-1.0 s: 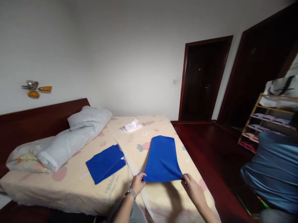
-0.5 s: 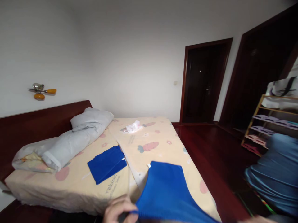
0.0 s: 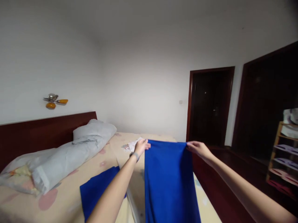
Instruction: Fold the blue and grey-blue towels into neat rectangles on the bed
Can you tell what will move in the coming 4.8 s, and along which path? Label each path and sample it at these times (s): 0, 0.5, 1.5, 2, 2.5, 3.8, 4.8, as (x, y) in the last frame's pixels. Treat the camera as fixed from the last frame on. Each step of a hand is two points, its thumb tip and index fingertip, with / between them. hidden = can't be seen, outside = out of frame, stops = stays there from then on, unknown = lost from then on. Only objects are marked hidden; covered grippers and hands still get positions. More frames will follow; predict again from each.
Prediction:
blue towel: (169, 183) (166, 148) (170, 211) (169, 207) (169, 206) (170, 206) (169, 201)
right hand: (188, 144)/(188, 147) (193, 156)/(192, 153) outside outside outside outside outside

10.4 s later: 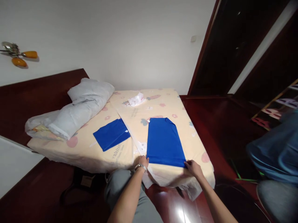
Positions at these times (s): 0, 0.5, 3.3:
left hand: (149, 159)/(146, 161) (150, 157)/(147, 158) (144, 163)/(146, 158)

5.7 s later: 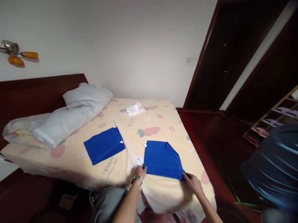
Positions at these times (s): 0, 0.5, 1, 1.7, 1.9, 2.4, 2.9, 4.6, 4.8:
blue towel: (162, 160) (163, 168) (162, 164) (162, 163) (163, 168) (162, 170) (163, 170) (164, 172) (165, 172)
left hand: (147, 167)/(146, 172) (145, 174)/(144, 171) (144, 179)/(145, 170) (147, 162)/(146, 167) (147, 168)/(144, 168) (144, 174)/(144, 172) (141, 181)/(148, 173) (145, 167)/(144, 165) (143, 171)/(147, 163)
right hand: (183, 172)/(183, 176) (184, 181)/(183, 180) (183, 178)/(183, 178) (179, 167)/(182, 173) (182, 174)/(185, 174) (168, 170)/(167, 164) (184, 177)/(179, 170) (184, 176)/(186, 173) (188, 185)/(184, 174)

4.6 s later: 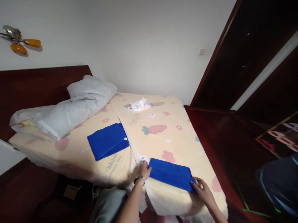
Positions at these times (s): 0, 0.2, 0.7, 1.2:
blue towel: (170, 175) (172, 174) (171, 168) (172, 163)
left hand: (149, 167)/(149, 164) (147, 171)/(152, 163) (150, 159)/(152, 159) (153, 156)/(151, 157)
right hand: (193, 180)/(194, 177) (197, 191)/(192, 178) (193, 174)/(191, 174) (187, 167)/(188, 169)

